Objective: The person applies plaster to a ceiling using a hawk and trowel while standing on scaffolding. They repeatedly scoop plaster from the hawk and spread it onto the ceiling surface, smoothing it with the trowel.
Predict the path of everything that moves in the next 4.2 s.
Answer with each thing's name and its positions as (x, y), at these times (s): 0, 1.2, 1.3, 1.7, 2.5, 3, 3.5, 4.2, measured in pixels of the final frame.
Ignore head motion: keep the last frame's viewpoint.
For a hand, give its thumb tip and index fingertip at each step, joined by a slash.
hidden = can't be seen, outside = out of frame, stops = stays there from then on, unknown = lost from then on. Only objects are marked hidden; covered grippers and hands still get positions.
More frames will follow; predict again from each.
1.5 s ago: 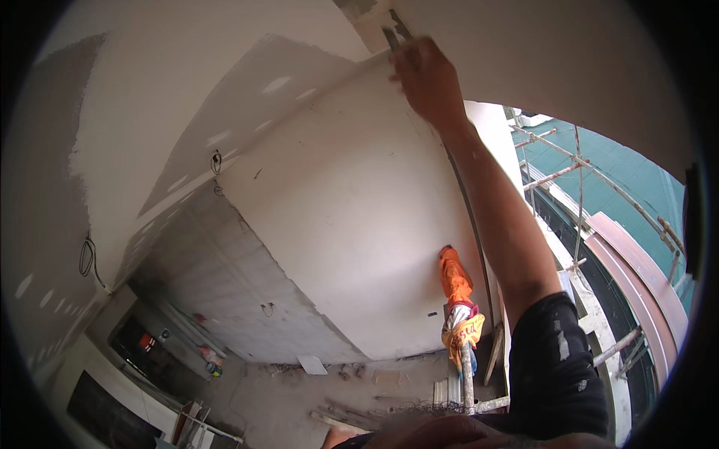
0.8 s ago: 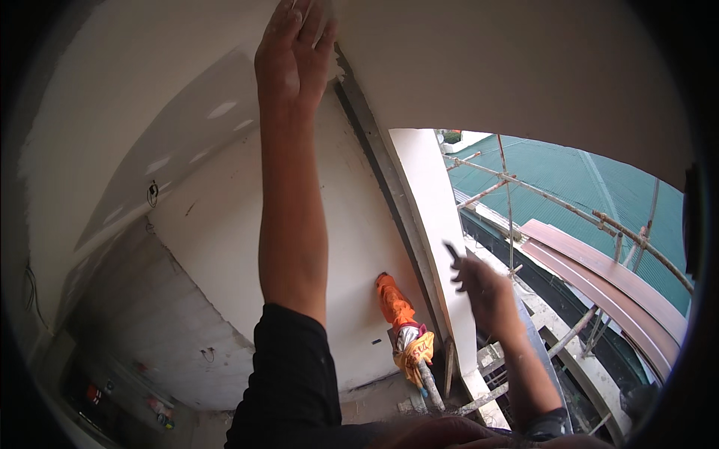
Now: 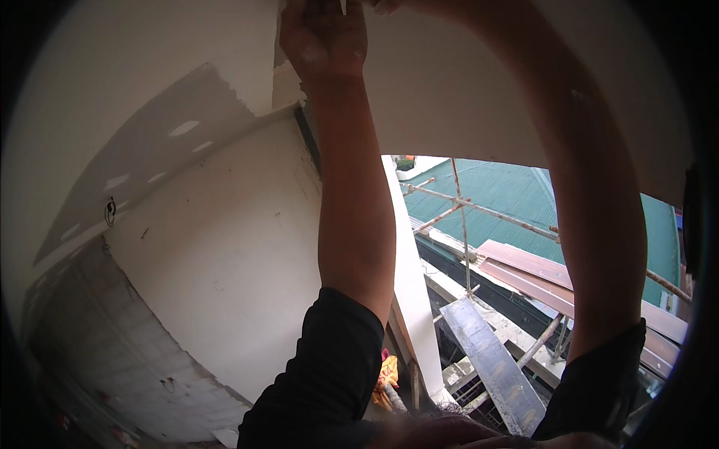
narrow putty knife: hidden hidden hidden hidden hidden hidden (491, 308) outside
left hand: outside outside outside outside outside outside (378, 121)/(380, 103) outside
right hand: outside outside/(316, 10) outside/(313, 5) outside (339, 11)/outside (293, 3)/(307, 11) (503, 337)/(498, 321) outside

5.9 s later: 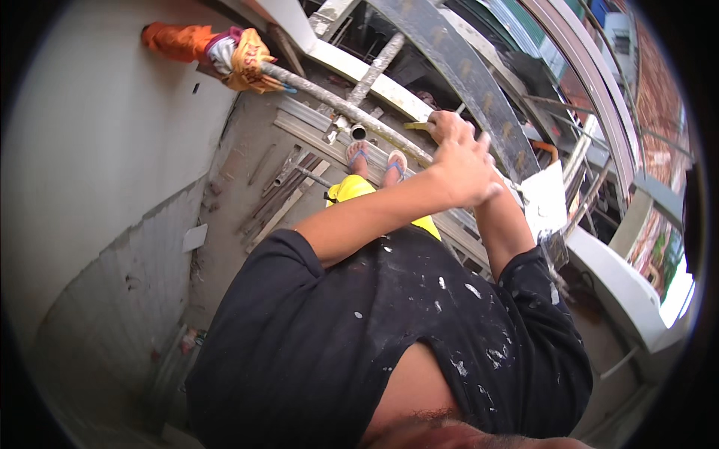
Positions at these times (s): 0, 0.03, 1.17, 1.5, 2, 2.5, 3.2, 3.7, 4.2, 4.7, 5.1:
narrow putty knife: (418, 126) (425, 132) (491, 281) (448, 309) (488, 316) (557, 320) (563, 316) stops
left hand: (501, 188)/(490, 151) (515, 203)/(508, 164) (518, 199)/(518, 181) (435, 159)/(423, 155) (476, 156)/(466, 145) (495, 231)/(485, 223) (500, 248)/(490, 240) (500, 247)/(491, 240) (494, 261)/(484, 251) (517, 323)/(500, 322) (516, 302)/(507, 298)
right hand: (432, 121)/(437, 120) (438, 126)/(442, 125) (493, 285)/(490, 285) (450, 315)/(447, 314) (489, 321)/(487, 320) (558, 323)/(558, 323) (565, 321)/(563, 319) (565, 320)/(563, 318) (564, 312)/(563, 311) (562, 317)/(563, 319) (496, 302)/(497, 301)

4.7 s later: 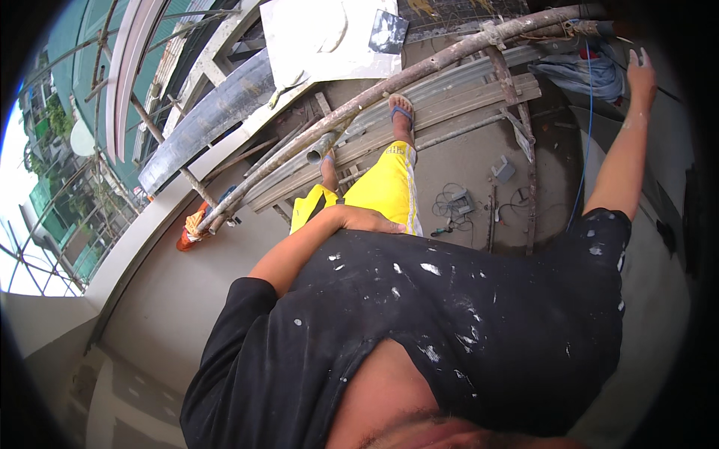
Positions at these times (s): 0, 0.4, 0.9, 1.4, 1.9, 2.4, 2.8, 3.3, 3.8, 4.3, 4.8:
wide putty knife with handle: (288, 85) (288, 85) (288, 85) (288, 85) (288, 85) (288, 85) (285, 83) (290, 84) (265, 73) (235, 78) (211, 71)
flat rectangular steel scraper: (388, 33) (388, 33) (388, 33) (388, 33) (388, 33) (388, 33) (392, 30) (371, 43) (338, 66) (258, 73) (233, 55)
left hand: (404, 227)/(395, 238) (367, 200)/(369, 198) (273, 366)/(332, 315) (265, 177)/(275, 173) (319, 221)/(327, 216) (268, 130)/(256, 120) (280, 102)/(271, 93) (290, 102)/(278, 95) (268, 93)/(261, 90) (243, 97)/(234, 82) (212, 92)/(202, 75)

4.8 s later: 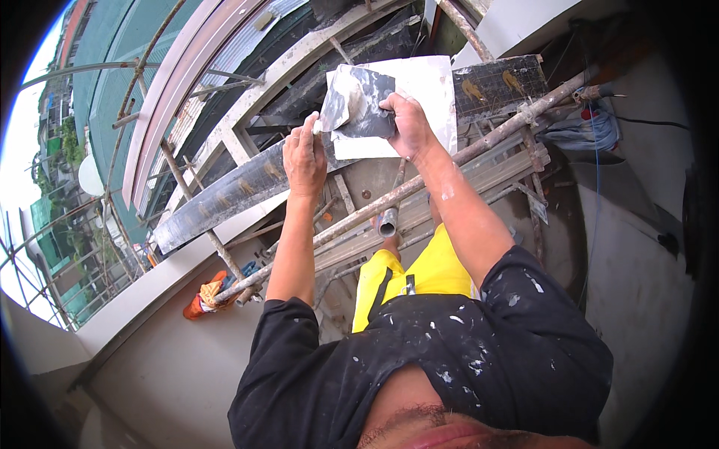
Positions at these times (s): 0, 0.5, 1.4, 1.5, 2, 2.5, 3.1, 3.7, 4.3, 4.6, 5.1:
wide putty knife with handle: (331, 113) (313, 123) (270, 141) (237, 147) (277, 191) (253, 196) (231, 328) (187, 283) (216, 259) (237, 239) (216, 261)
flat rectangular steel scraper: (365, 103) (418, 40) (493, 17) (478, 56) (328, 199) (277, 193) (246, 341) (200, 309) outside (279, 137) (282, 91)
left hand: (317, 137)/(315, 115) (314, 145)/(325, 149) (304, 183)/(315, 171) (299, 176)/(295, 169) (309, 203)/(277, 186) (262, 213)/(254, 189) (247, 338)/(259, 307) (229, 309)/(224, 273) (242, 270)/(239, 231) (261, 275)/(267, 222) (248, 290)/(242, 227)
right hand: (383, 101)/(381, 97) (443, 51)/(439, 30) (505, 53)/(503, 44) (507, 68)/(495, 51) (382, 167)/(358, 157) (372, 152)/(310, 124) (304, 272)/(247, 287) (254, 275)/(217, 282) (385, 32)/(365, 23) (354, 115)/(297, 88) (385, 100)/(441, 151)

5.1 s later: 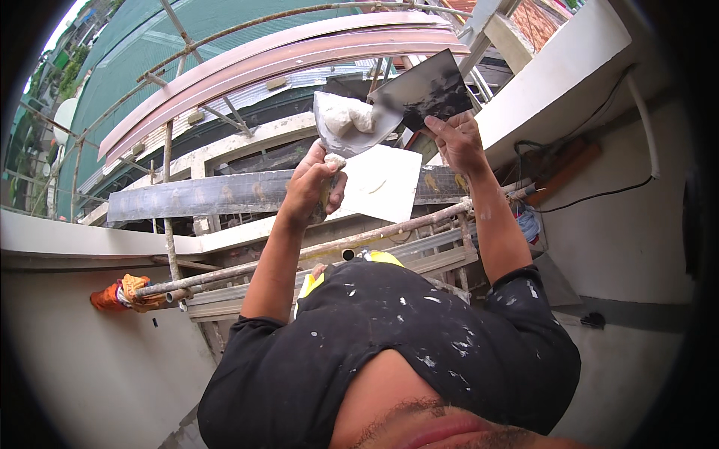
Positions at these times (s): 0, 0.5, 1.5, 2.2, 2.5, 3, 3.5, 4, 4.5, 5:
wide putty knife with handle: (348, 130) (346, 133) (314, 122) (339, 143) (295, 163) (297, 191) (225, 158) (209, 225) (192, 234) (178, 207)
flat rectangular steel scraper: (425, 92) (406, 117) (399, 140) (374, 151) (392, 115) (341, 164) (406, 188) (345, 195) (337, 181) (296, 204)
left hand: (333, 166)/(342, 139) (333, 168)/(344, 141) (324, 161)/(318, 131) (313, 183)/(330, 145) (295, 197)/(298, 166) (252, 230)/(299, 188) (206, 204)/(222, 158) (209, 263)/(211, 226) (199, 266)/(197, 233) (180, 236)/(181, 219)
right hand: (429, 115)/(439, 139) (416, 131)/(405, 113) (420, 150)/(407, 141) (392, 156)/(390, 152) (420, 135)/(412, 125) (353, 189)/(338, 160) (402, 205)/(404, 199) (346, 208)/(354, 206) (341, 193)/(340, 181) (299, 213)/(297, 205)

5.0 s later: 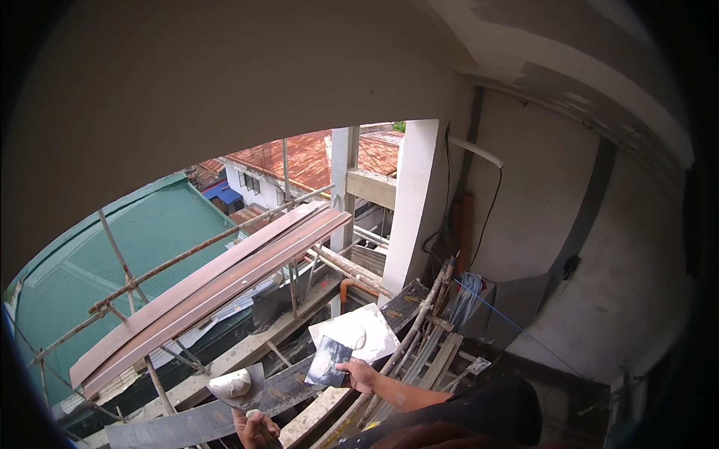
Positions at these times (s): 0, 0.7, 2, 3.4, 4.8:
wide putty knife with handle: (240, 392) (227, 384) (210, 383) (161, 409) (160, 426)
flat rectangular steel scraper: (329, 363) (337, 329) (253, 319) (473, 23) (472, 11)
left hand: (255, 414)/(245, 404) (245, 406)/(229, 388) (228, 409)/(216, 390) (180, 414)/(187, 420) (176, 430)/(185, 436)
right hand: (336, 367)/(330, 364) (348, 331)/(342, 327) (278, 323)/(269, 292) (482, 26)/(488, 24) (490, 5)/(496, 8)

